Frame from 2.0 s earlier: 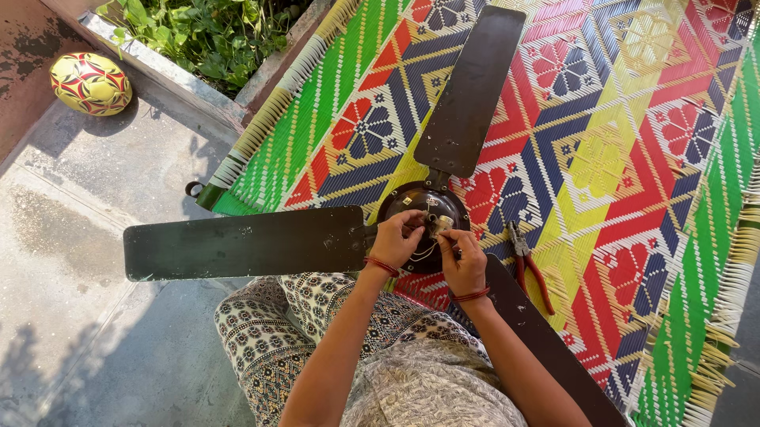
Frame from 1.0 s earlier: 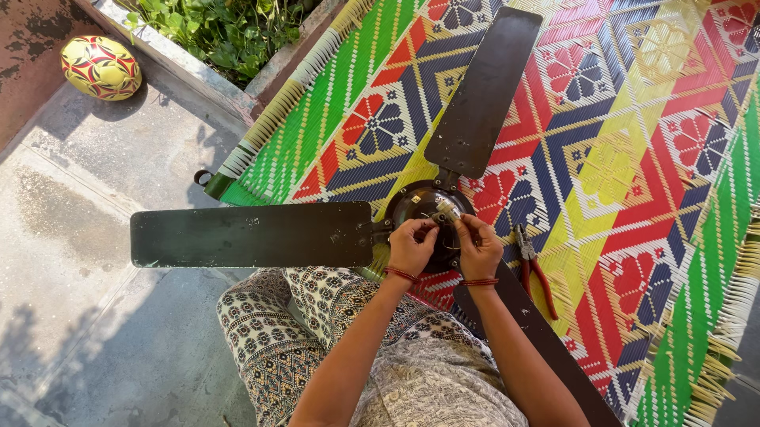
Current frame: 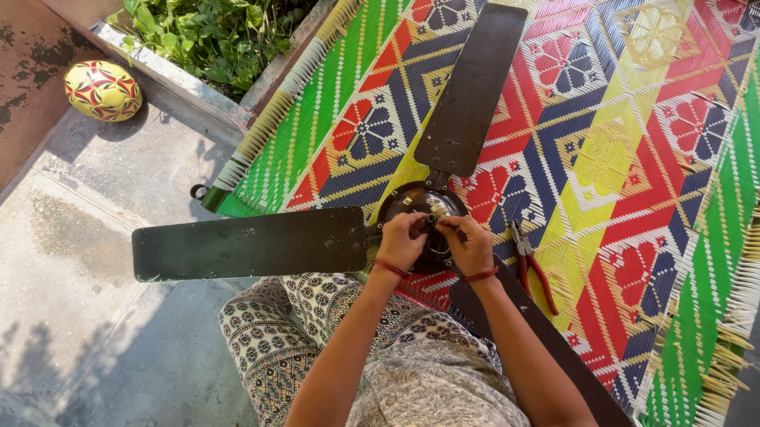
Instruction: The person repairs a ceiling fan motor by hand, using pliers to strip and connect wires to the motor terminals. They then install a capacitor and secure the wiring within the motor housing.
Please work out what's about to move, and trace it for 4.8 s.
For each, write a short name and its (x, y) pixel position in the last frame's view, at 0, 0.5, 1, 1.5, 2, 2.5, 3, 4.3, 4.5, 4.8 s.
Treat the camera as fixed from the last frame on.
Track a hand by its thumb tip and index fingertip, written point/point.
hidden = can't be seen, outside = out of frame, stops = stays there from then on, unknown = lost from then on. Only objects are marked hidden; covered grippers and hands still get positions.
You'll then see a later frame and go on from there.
thin fan motor wires: (437, 240) (435, 242) (435, 245) (432, 243) (433, 244) (434, 245) (433, 246) (438, 243) (439, 244) (425, 219)
left hand: (426, 234)/(425, 215) (419, 229)/(417, 217) (418, 230)/(415, 214) (418, 234)/(418, 210) (423, 226)/(431, 217) (421, 220)/(426, 218) (420, 215)/(426, 212) (423, 221)/(422, 213) (421, 216)/(422, 213) (420, 211)/(417, 213)
right hand: (441, 227)/(444, 220) (443, 225)/(448, 220) (448, 218)/(450, 213) (440, 223)/(444, 215) (438, 230)/(437, 220) (438, 231)/(438, 222) (434, 225)/(430, 219) (429, 212)/(432, 204) (437, 214)/(434, 207) (420, 235)/(429, 210)

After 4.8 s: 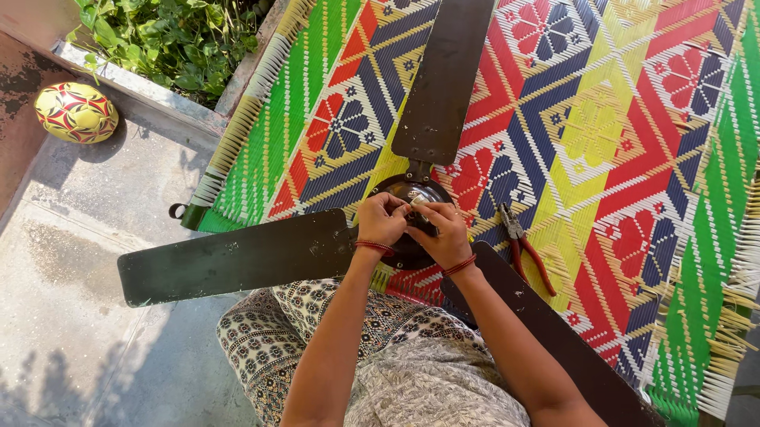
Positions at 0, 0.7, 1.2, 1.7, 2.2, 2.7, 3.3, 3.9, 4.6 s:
thin fan motor wires: (412, 213) (435, 224) (434, 221) (435, 222) (432, 223) stops
left hand: (406, 205)/(404, 207) (407, 206)/(401, 210) (408, 205)/(402, 209) (409, 206)/(402, 210) (415, 238)/(418, 231) (415, 239)/(420, 235) (414, 234)/(422, 230) (417, 234)/(424, 230) (416, 240)/(421, 237)
right hand: (408, 231)/(414, 205) (423, 246)/(432, 236) (414, 241)/(432, 230) (417, 246)/(430, 235) (424, 245)/(430, 239) (424, 246)/(431, 238) (427, 243)/(434, 235) stops

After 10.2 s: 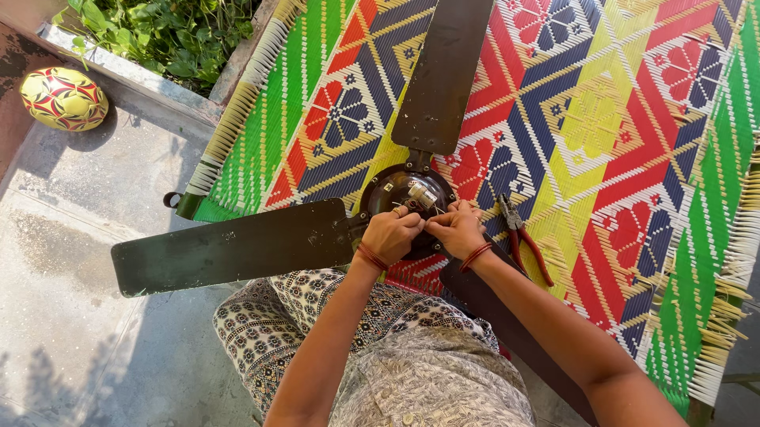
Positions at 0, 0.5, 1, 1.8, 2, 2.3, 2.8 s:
thin fan motor wires: (427, 217) (435, 222) (438, 225) (439, 231) (432, 229) (430, 227) (413, 216)
left hand: (415, 227)/(422, 224) (418, 228)/(419, 223) (433, 238)/(435, 229) (433, 249)/(436, 239) (419, 242)/(415, 231) (403, 225)/(401, 223) (397, 203)/(397, 202)
right hand: (428, 224)/(428, 220) (446, 245)/(451, 228) (444, 242)/(446, 233) (449, 222)/(443, 217) (443, 226)/(438, 223) (440, 225)/(436, 220) (422, 218)/(423, 205)

